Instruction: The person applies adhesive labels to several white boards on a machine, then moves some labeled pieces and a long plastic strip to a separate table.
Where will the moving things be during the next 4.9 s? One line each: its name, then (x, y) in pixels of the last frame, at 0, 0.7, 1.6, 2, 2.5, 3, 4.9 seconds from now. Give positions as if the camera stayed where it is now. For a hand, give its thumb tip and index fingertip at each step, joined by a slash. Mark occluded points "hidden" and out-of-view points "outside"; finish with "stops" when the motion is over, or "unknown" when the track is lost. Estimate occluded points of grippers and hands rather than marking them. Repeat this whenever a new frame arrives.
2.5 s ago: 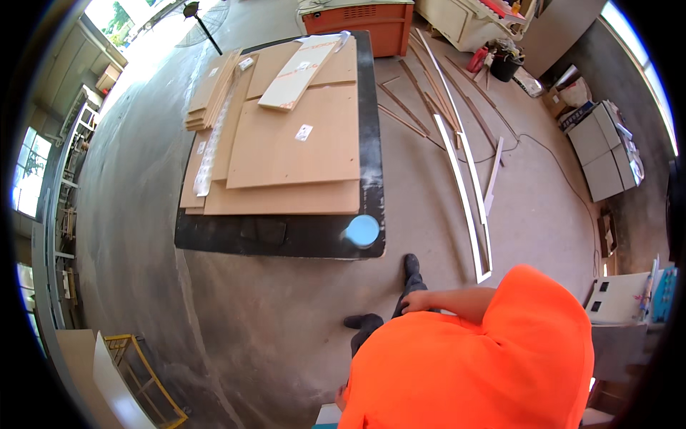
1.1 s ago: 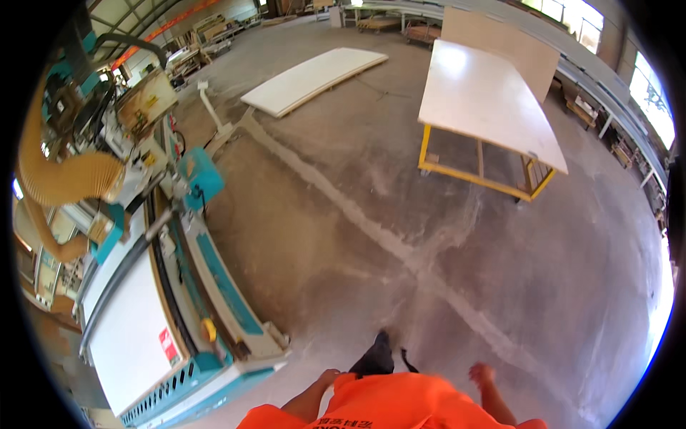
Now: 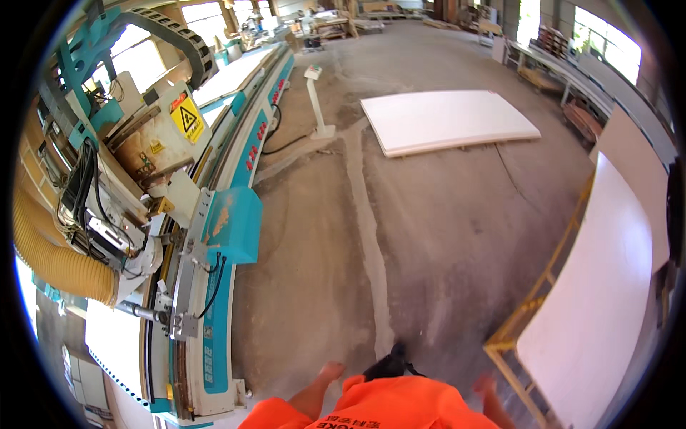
left hand: (345, 370)/(346, 369) (321, 287)/(318, 287) (323, 137)/(323, 141) (328, 125)/(328, 127) (331, 84)/(330, 87) (315, 100)/(315, 102) (310, 64)/(313, 65)
right hand: (477, 384)/(478, 382) (448, 240)/(449, 240) (410, 161)/(412, 163) (378, 105)/(378, 106) (381, 106)/(381, 107) (352, 67)/(351, 68) (265, 62)/(260, 63)

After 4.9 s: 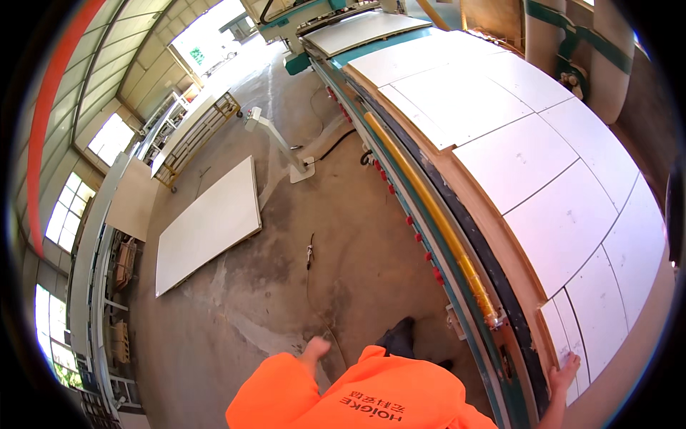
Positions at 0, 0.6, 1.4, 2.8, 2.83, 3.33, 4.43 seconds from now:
narrow white board strip: (558, 343) (558, 352) (566, 354) (511, 310) (509, 310) (525, 334) (569, 354)
narrow white board strip: (572, 337) (572, 337) (572, 337) (504, 304) (502, 305) (513, 327) (568, 350)
small white panel with drilled holes: (600, 309) (600, 309) (600, 309) (600, 309) (600, 309) (590, 306) (590, 364)
left hand: (330, 343)/(325, 344) (390, 343)/(389, 341) (378, 354)/(377, 354) (519, 299)/(523, 298) (519, 300)/(523, 299) (540, 336)/(542, 332) (568, 368)/(565, 372)
right hand: (557, 371)/(572, 353) (553, 373)/(567, 363) (563, 375)/(573, 362) (583, 330)/(595, 316) (591, 327)/(603, 315) (618, 313)/(625, 310) (604, 381)/(604, 379)

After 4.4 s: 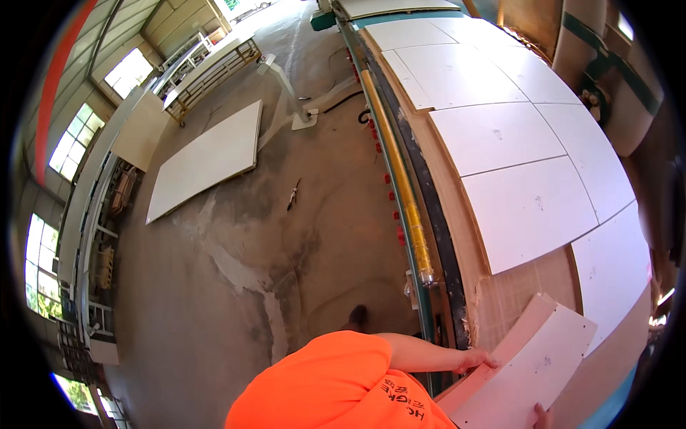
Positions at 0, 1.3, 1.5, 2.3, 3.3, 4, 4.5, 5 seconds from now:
narrow white board strip: (504, 349) (247, 319) (258, 296) (229, 137) (224, 96) (207, 60) (195, 77) (184, 85)
narrow white board strip: (511, 351) (258, 326) (272, 306) (235, 141) (228, 100) (209, 59) (197, 78) (187, 87)
small white panel with drilled holes: (531, 373) (348, 180) (335, 158) (241, 77) (242, 53) (222, 59) (209, 68) (194, 77)
left hand: (498, 363)/(495, 367) (251, 313)/(254, 322) (264, 276)/(272, 290) (229, 132)/(232, 141) (224, 93)/(223, 100) (207, 58)/(208, 61) (196, 74)/(197, 78) (182, 84)/(184, 88)
right hand: (542, 399)/(544, 397) (359, 183)/(371, 183) (345, 157)/(356, 154) (249, 74)/(254, 74) (245, 51)/(248, 51) (228, 53)/(230, 52) (215, 60)/(217, 60) (199, 69)/(200, 69)

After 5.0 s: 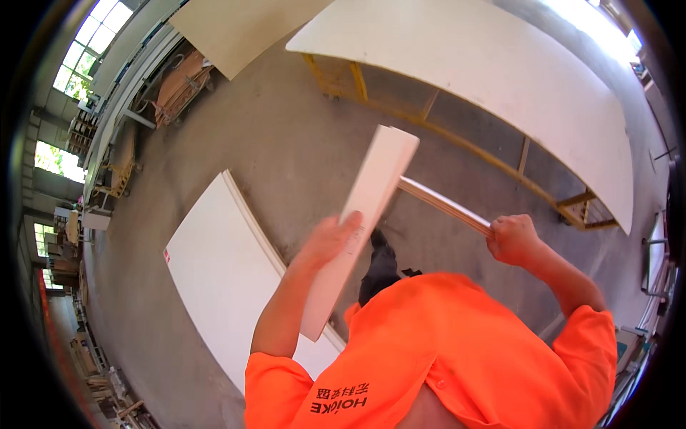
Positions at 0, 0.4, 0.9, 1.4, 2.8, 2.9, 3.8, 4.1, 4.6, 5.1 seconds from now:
narrow white board strip: (355, 227) (273, 141) (249, 110) (283, 69) (337, 49) (338, 49) (350, 41) (352, 46) (341, 32) (340, 35)
narrow white board strip: (363, 231) (285, 147) (258, 107) (288, 73) (326, 47) (327, 47) (339, 38) stops
small white panel with drilled holes: (445, 205) (419, 100) (380, 39) stops
left hand: (352, 217)/(351, 228) (269, 139)/(273, 153) (246, 103)/(256, 114) (288, 58)/(287, 70) (321, 76)/(311, 66) (321, 76)/(310, 66) (338, 69)/(333, 58) (339, 69)/(334, 59) (332, 52)/(327, 44) (331, 54)/(327, 45)
right hand: (493, 240)/(498, 239) (442, 117)/(452, 123) (398, 42)/(399, 48) (415, 63)/(425, 67) (402, 153)/(413, 155) (408, 161)/(418, 165) (391, 105)/(401, 108) (397, 111)/(406, 115) (391, 118)/(400, 122) (384, 118)/(394, 123)

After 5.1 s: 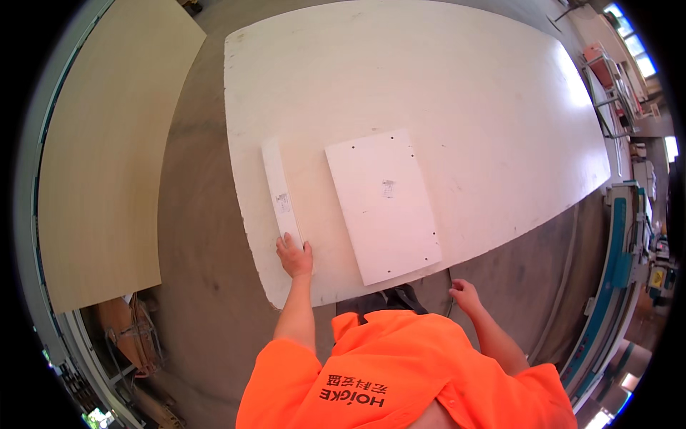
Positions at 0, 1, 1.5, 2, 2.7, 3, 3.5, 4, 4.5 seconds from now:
narrow white board strip: (282, 201) (264, 191) hidden hidden hidden hidden hidden hidden hidden
narrow white board strip: (282, 204) (255, 190) hidden hidden hidden hidden hidden hidden hidden
left hand: (305, 244)/(286, 234) (296, 243)/(269, 229) (436, 260)/(433, 248) (513, 231)/(511, 224) (561, 284)/(558, 278) (561, 285)/(561, 282) (573, 366)/(572, 364) (542, 411)/(540, 410) outside
right hand: (451, 291)/(454, 281) (414, 260)/(421, 246) (476, 345)/(474, 345) (471, 343)/(467, 343) (512, 357)/(509, 358) (529, 369)/(526, 370) (515, 366)/(513, 366) (516, 423)/(513, 423) (486, 416)/(485, 416)

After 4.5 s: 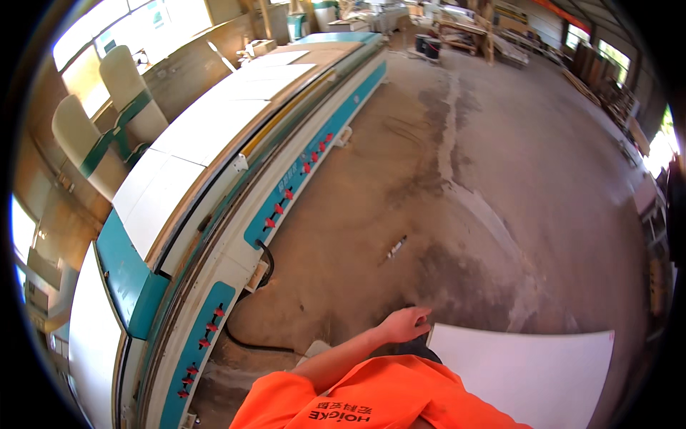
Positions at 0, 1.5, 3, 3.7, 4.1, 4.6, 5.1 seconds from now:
large white rectangular panel: (273, 73) (273, 73) (306, 65) (312, 64) (312, 41) (302, 83) (315, 69)
large white rectangular panel: (252, 89) (252, 89) (286, 106) (285, 113) (288, 98) stops
left hand: (428, 328)/(428, 313) (283, 117)/(279, 123) (305, 132)/(303, 137) (302, 129)/(301, 138) (305, 101)/(297, 108) (303, 68)/(296, 76) (311, 74)/(307, 79)
right hand: (464, 405)/(465, 404) (386, 106)/(385, 106) (347, 81)/(346, 80) (350, 77)/(350, 79) (347, 57)/(346, 57) (333, 76)/(330, 80) (336, 68)/(338, 72)

